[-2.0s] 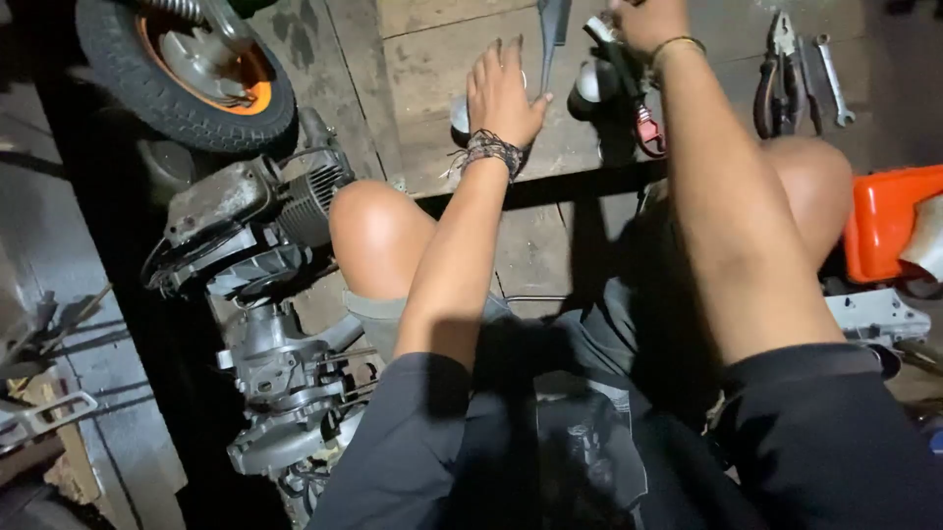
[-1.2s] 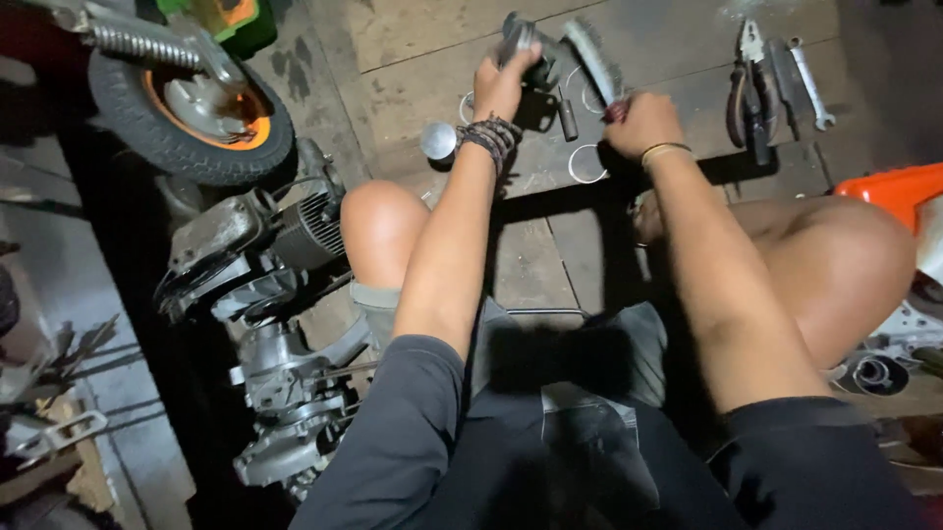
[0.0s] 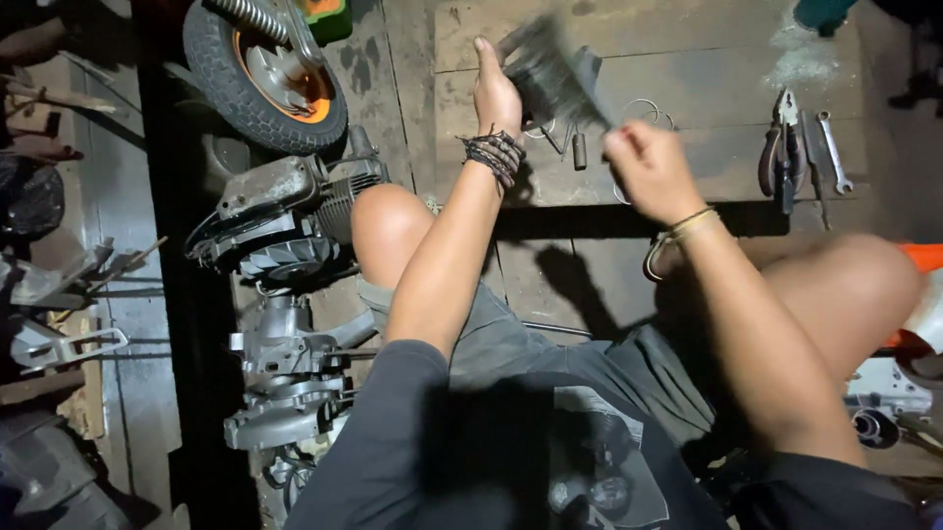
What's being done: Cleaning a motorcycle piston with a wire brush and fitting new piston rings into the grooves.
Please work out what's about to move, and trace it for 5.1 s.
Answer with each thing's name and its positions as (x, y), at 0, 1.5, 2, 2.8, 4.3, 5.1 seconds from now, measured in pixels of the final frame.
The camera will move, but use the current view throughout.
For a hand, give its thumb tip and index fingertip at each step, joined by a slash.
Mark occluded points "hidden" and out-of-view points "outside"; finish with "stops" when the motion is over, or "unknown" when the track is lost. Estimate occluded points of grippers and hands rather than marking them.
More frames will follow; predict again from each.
grey metal piston: (536, 88) (546, 74) (539, 57) (549, 41) (617, 46) (627, 58)
red-handled wire brush: (582, 96) (703, 94) (659, 118) (660, 109) stops
dark steel piston pin: (579, 150) (579, 150) (579, 150) (654, 14) (737, 12) (755, 24)
left hand: (477, 39)/(500, 90) (506, 33)/(541, 37) (498, 35)/(525, 6) (525, 33)/outside (601, 46)/outside (628, 39)/outside
right hand: (608, 136)/(620, 160) (699, 113)/(700, 122) (615, 142)/(648, 123) (636, 36)/outside (705, 36)/(716, 13) (722, 33)/(736, 22)

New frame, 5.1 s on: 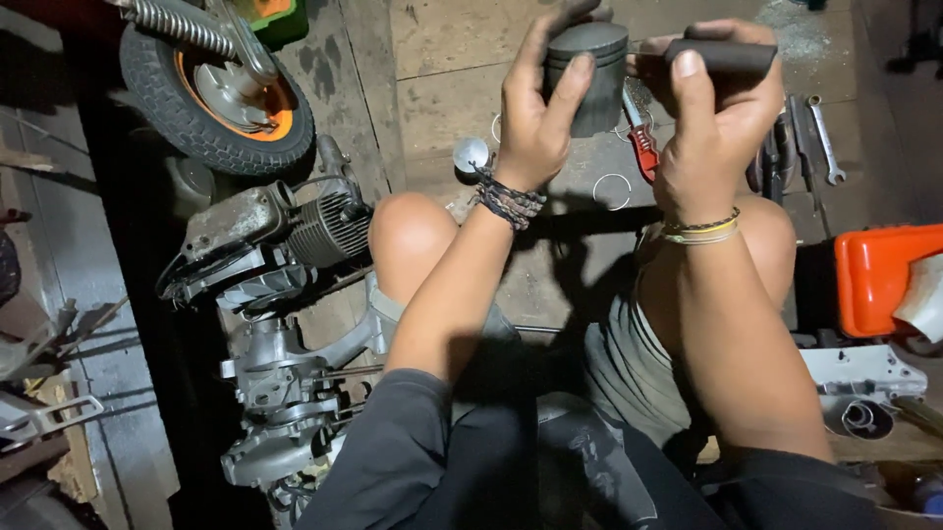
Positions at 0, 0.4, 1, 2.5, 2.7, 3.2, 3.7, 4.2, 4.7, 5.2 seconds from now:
grey metal piston: (585, 78) (581, 84) (565, 83) (571, 73) (567, 71) stops
dark steel piston pin: (721, 60) (710, 63) (696, 64) (701, 56) (690, 61) (676, 67) (688, 66) stops
left hand: (584, 58)/(591, 8) (554, 62)/(585, 7) (556, 82)/(561, 5) (584, 62)/outside (583, 63)/outside (563, 59)/outside (591, 56)/outside (599, 47)/outside stops
right hand: (689, 52)/(704, 37) (677, 59)/(692, 41) (670, 65)/(677, 47) (662, 48)/(673, 42) (650, 54)/(663, 45) (639, 55)/(652, 44) (657, 49)/(670, 35) (655, 58)/(658, 47) (650, 48)/(652, 36) (655, 44)/(654, 32)

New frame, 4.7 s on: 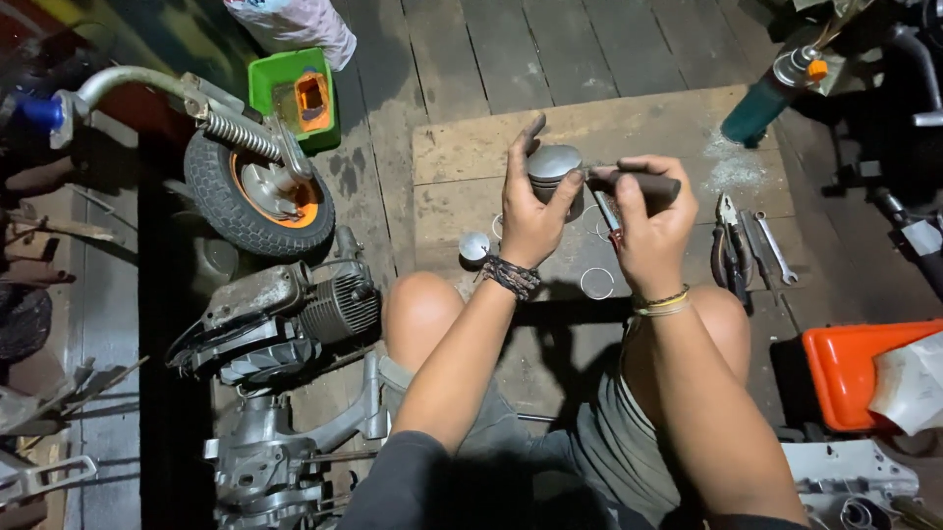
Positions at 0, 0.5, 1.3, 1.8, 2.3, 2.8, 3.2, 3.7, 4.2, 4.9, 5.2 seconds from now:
dark steel piston pin: (647, 187) (645, 187) (643, 181) (640, 190) (636, 190) (634, 192) (633, 191) (632, 195) (629, 194) (638, 191) (636, 191)
left hand: (582, 169)/(537, 116) (582, 170)/(539, 117) (533, 160)/(541, 121) (553, 169)/(545, 123) (556, 173)/(545, 126) (553, 172)/(540, 126) (554, 172)/(541, 128) (554, 171)/(539, 127) (557, 173)/(541, 129) stops
right hand: (620, 172)/(621, 164) (623, 169)/(622, 162) (621, 172)/(625, 162) (612, 176)/(612, 171) (611, 178)/(609, 170) (605, 179)/(604, 174) (612, 178)/(615, 170) (604, 183)/(600, 180) (603, 179)/(602, 174) (616, 174)/(614, 164) (617, 175)/(616, 165)

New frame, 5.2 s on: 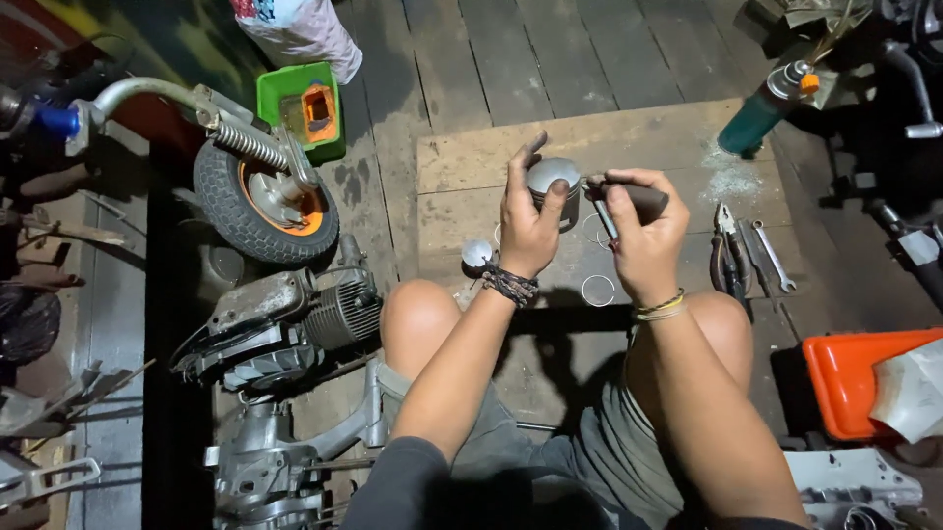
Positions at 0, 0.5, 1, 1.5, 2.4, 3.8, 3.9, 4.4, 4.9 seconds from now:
grey metal piston: (554, 193) (563, 190) (564, 183) (559, 183) (566, 169) (549, 186) (548, 185) (551, 183) (558, 189)
left hand: (564, 180)/(539, 138) (563, 192)/(549, 137) (580, 195)/(547, 134) (584, 189)/(544, 141) (577, 179)/(546, 119) (572, 191)/(531, 132) (571, 192)/(529, 132) (564, 188)/(534, 132) (582, 194)/(536, 125)
right hand: (617, 182)/(617, 173) (618, 180)/(617, 173) (630, 180)/(632, 178) (623, 184)/(623, 179) (627, 169)/(625, 164) (606, 174)/(601, 170) (606, 168)/(600, 163) (618, 176)/(614, 172) (622, 179)/(620, 173)

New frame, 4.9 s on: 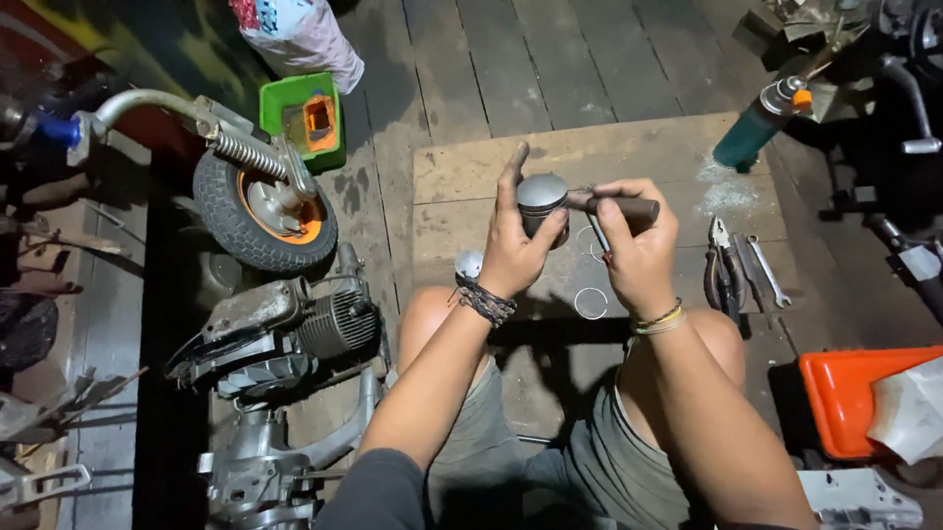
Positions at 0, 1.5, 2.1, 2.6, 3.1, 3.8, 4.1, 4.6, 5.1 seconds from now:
dark steel piston pin: (623, 209) (625, 206) (615, 214) (616, 214) (615, 221) (607, 225) (605, 220) (603, 225) (597, 225)
left hand: (566, 212)/(521, 144) (563, 217)/(528, 156) (543, 211)/(521, 159) (529, 206)/(525, 156) (552, 213)/(518, 154) (527, 211)/(502, 151) (533, 206)/(506, 151) (542, 205)/(522, 153) (554, 206)/(532, 158)
right hand: (606, 198)/(605, 192) (601, 195)/(603, 190) (585, 204)/(587, 197) (588, 202)/(591, 196) (586, 211)/(591, 205) (575, 217)/(580, 207) (576, 214)/(580, 203) (570, 219)/(576, 206) (566, 219)/(572, 207)

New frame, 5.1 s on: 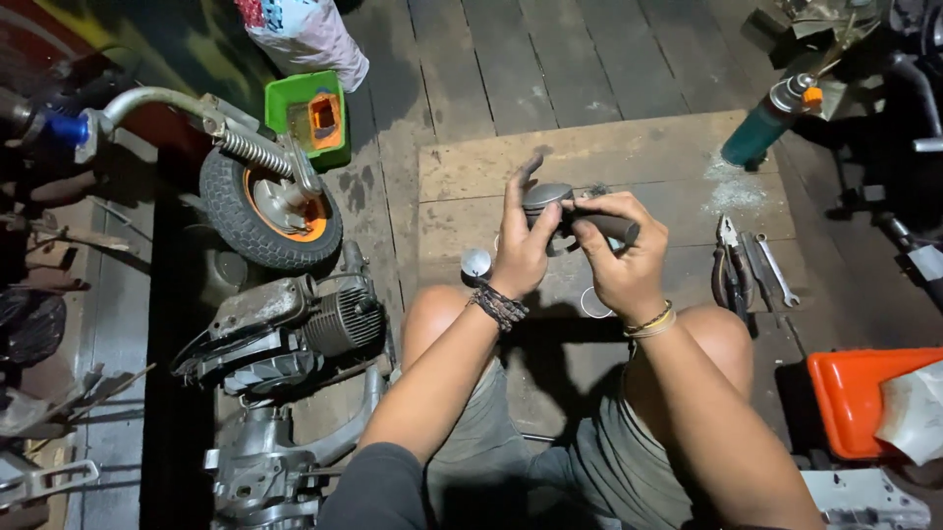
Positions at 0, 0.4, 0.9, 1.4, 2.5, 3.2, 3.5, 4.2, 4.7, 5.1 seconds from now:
dark steel piston pin: (604, 224) (603, 222) (615, 215) (602, 213) (620, 208) (609, 211) (607, 212) (617, 206) (605, 211) (614, 210)
left hand: (560, 204)/(539, 156) (538, 205)/(533, 160) (527, 200)/(526, 161) (538, 202)/(529, 168) (537, 200)/(533, 163) (546, 203)/(543, 165) (529, 201)/(535, 166) (544, 202)/(536, 160) (559, 212)/(548, 172) (555, 205)/(537, 162)
right hand: (573, 217)/(579, 206) (572, 216)/(577, 200) (585, 208)/(587, 196) (584, 211)/(607, 195) (593, 204)/(612, 194) (583, 208)/(603, 195) (580, 211)/(598, 196) (593, 203)/(608, 193) (583, 209)/(598, 199) (593, 209)/(608, 199)

